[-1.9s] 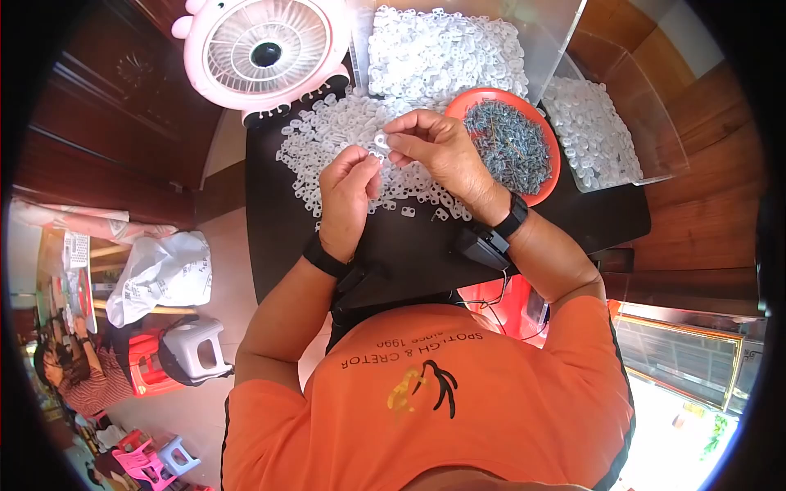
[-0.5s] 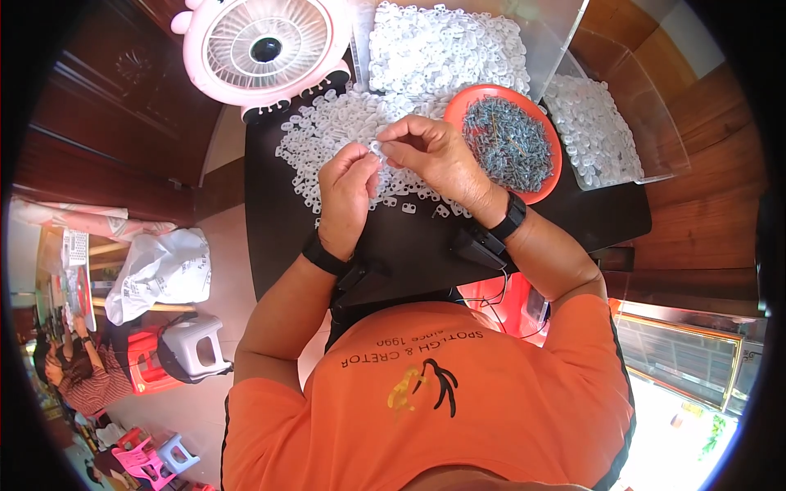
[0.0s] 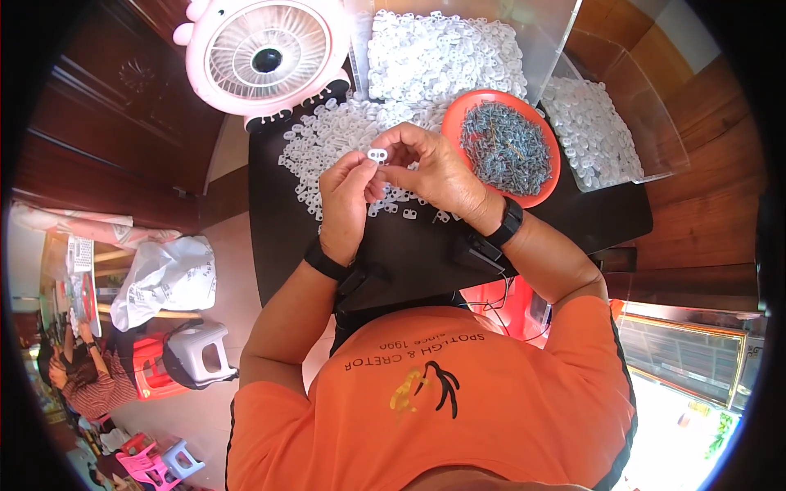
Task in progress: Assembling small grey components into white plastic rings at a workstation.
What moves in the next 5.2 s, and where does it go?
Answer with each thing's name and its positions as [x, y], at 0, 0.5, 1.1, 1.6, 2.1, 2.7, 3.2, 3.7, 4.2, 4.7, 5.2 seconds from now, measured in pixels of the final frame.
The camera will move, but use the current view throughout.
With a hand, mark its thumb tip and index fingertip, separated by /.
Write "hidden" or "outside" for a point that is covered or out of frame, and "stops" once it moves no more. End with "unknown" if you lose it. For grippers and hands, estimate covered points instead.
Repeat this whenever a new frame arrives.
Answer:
white plastic two-hole piece: [409, 214] [409, 214] [409, 214] [409, 214] [409, 214] [405, 213] [403, 161] [395, 164] [385, 159] [400, 172] [397, 167]
small grey metal pin: hidden hidden hidden hidden hidden hidden hidden hidden hidden [432, 167] [408, 156]
left hand: [370, 160]/[382, 166] [374, 158]/[388, 167] [367, 160]/[381, 177] [347, 153]/[361, 165] [355, 146]/[367, 156] [358, 143]/[372, 155] [396, 159]/[409, 169] [392, 165]/[401, 180] [388, 160]/[393, 173] [396, 168]/[402, 183] [395, 169]/[399, 178]
right hand: [379, 176]/[377, 152] [381, 178]/[373, 152] [381, 179]/[376, 163] [511, 66]/[507, 52] [442, 193]/[438, 187] [417, 213]/[419, 206] [416, 161]/[418, 153] [434, 172]/[430, 159] [443, 220]/[446, 218] [437, 176]/[443, 167] [414, 145]/[410, 147]

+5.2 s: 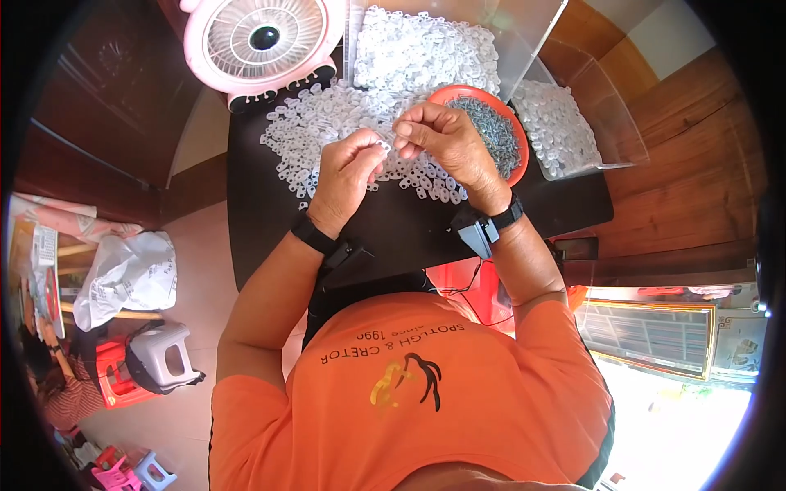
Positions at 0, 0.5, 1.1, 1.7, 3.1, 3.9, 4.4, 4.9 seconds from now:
white plastic two-hole piece: [384, 145] [384, 147] [386, 150] [380, 145] [354, 127] [361, 131] stops
left hand: [381, 148]/[383, 158] [381, 148]/[384, 158] [383, 153]/[379, 161] [379, 146]/[378, 160] [348, 129]/[358, 141] [354, 135]/[364, 147] [358, 137]/[356, 150] [360, 139]/[360, 150]
right hand: [402, 125]/[396, 129] [396, 133]/[392, 139] [392, 142]/[392, 148] [387, 138]/[387, 146] [375, 127]/[365, 116] [375, 134]/[367, 120] [381, 123]/[371, 113] [378, 128]/[368, 118]

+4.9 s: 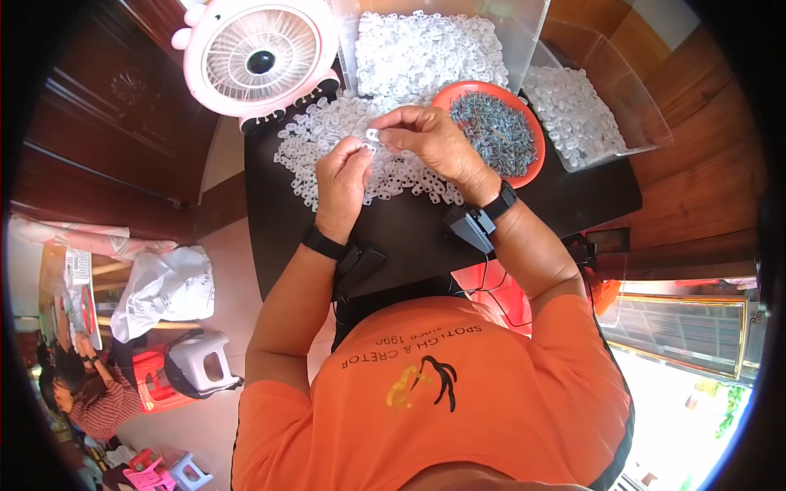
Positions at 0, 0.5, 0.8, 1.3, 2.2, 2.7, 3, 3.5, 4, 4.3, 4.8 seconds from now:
white plastic two-hole piece: hidden hidden hidden hidden hidden hidden hidden [414, 187] [377, 136] [378, 137] [371, 138]
left hand: [367, 150]/[369, 160] [368, 149]/[370, 161] [365, 147]/[372, 153] [364, 144]/[374, 153] [359, 147]/[375, 161] [343, 139]/[355, 153] [344, 134]/[355, 147] [345, 132]/[356, 142] [377, 142]/[386, 148] [376, 142]/[386, 153] [371, 141]/[381, 154]
right hand: [383, 137]/[373, 128] [381, 144]/[370, 133] [374, 158]/[365, 139] [373, 165]/[368, 144] [372, 161]/[368, 150] [509, 39]/[512, 24] [522, 38]/[526, 24] [423, 183]/[426, 182] [388, 141]/[391, 135] [384, 143]/[389, 138] [410, 127]/[412, 122]

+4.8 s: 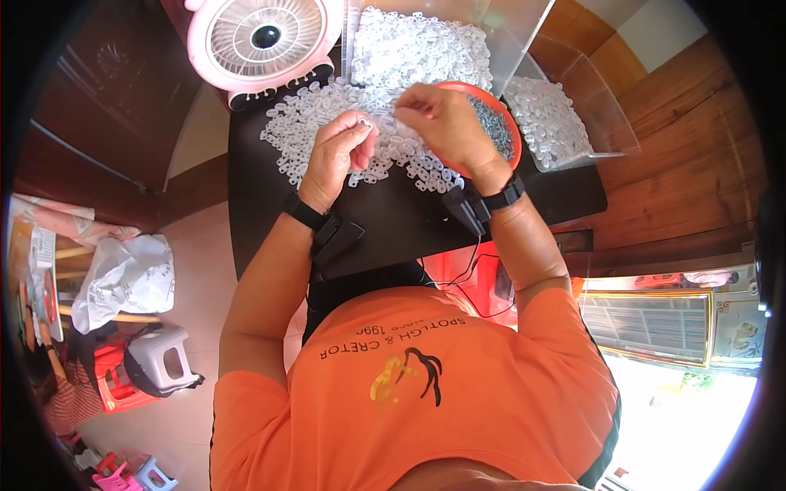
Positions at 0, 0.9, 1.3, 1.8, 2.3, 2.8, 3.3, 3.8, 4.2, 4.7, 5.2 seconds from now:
small grey metal pin: hidden hidden hidden hidden hidden hidden [459, 101] [384, 110] [370, 118] [375, 124] [373, 127]
right hand: [404, 116]/[405, 111] [442, 118]/[447, 119] [459, 104]/[462, 102] [465, 107]/[463, 103] [461, 109]/[457, 100] [462, 109]/[462, 106] [461, 105]/[464, 99] [391, 102]/[386, 105] [374, 111]/[368, 116] [379, 117]/[376, 122] [378, 123]/[375, 127]

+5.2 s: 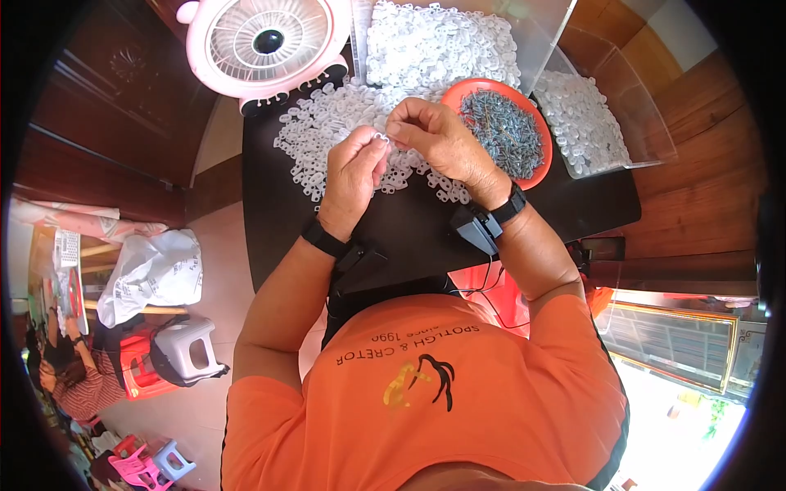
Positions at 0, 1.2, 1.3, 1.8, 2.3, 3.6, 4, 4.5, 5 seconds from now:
white plastic two-hole piece: [382, 137] [376, 138] [377, 136] [351, 121] [357, 124] [328, 114] [339, 117] [363, 125] [369, 131]
left hand: [382, 139]/[387, 153] [379, 141]/[386, 156] [376, 138]/[382, 153] [350, 124]/[361, 135] [357, 126]/[363, 140] [327, 117]/[339, 123] [335, 119]/[346, 129] [357, 128]/[372, 139] [367, 132]/[374, 148]
right hand: [392, 130]/[390, 133] [385, 137]/[383, 139] [384, 133]/[382, 135] [394, 145]/[398, 142] [393, 144]/[395, 137] [391, 134]/[384, 122] [388, 128]/[386, 122] [384, 128]/[372, 127] [392, 117]/[388, 112]

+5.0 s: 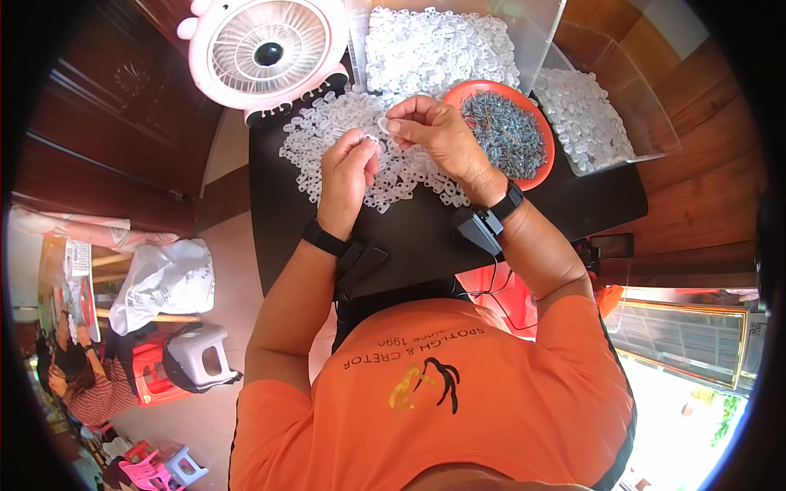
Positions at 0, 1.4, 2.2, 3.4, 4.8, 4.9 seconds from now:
white plastic ring piece: [383, 124] [374, 136] [380, 143] hidden hidden hidden
left hand: [368, 139]/[377, 155] [375, 142]/[379, 158] [371, 140]/[384, 150] [362, 142]/[381, 158] [338, 123]/[353, 132] [351, 124]/[367, 133]
right hand: [392, 124]/[388, 118] [386, 142]/[380, 134] [380, 161]/[375, 142] [377, 159]/[375, 148] [406, 179]/[408, 173] [401, 151]/[401, 144]

